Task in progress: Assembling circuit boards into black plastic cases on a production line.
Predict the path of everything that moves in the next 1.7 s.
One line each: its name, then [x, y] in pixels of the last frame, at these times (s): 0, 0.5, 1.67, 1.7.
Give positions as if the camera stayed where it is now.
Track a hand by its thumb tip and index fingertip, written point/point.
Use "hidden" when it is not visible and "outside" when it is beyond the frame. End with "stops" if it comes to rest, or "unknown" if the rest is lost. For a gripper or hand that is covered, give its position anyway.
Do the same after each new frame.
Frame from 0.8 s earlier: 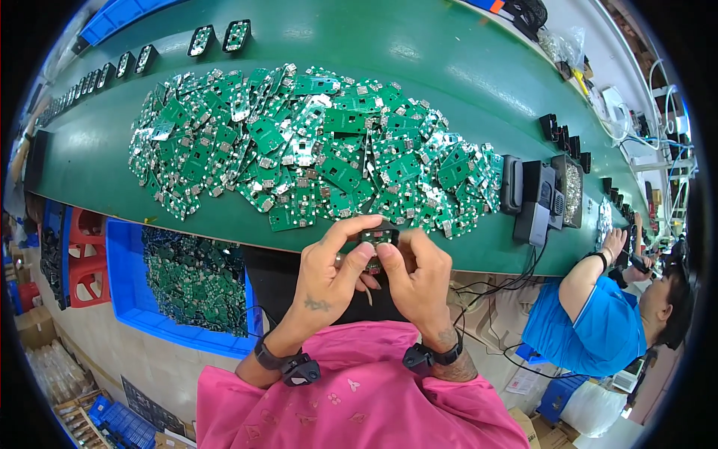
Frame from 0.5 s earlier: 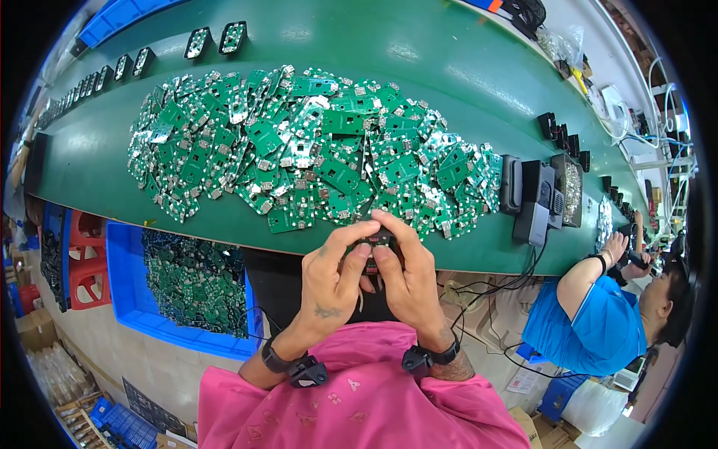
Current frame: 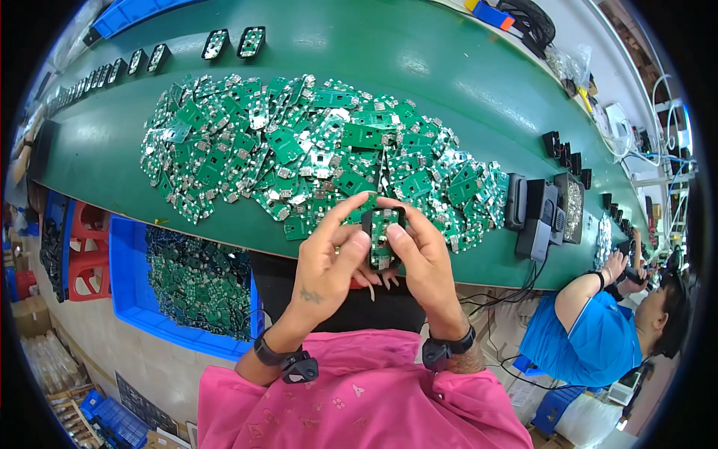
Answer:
black plastic case with green circuit board: [383, 237] [375, 267] [393, 144] [387, 141]
left hand: [364, 237]/[367, 207] [366, 270]/[379, 261] [274, 218]/[274, 209] [274, 219]/[275, 210]
right hand: [388, 233]/[378, 204] [376, 276]/[375, 247] [434, 114]/[365, 104] [430, 111]/[359, 102]

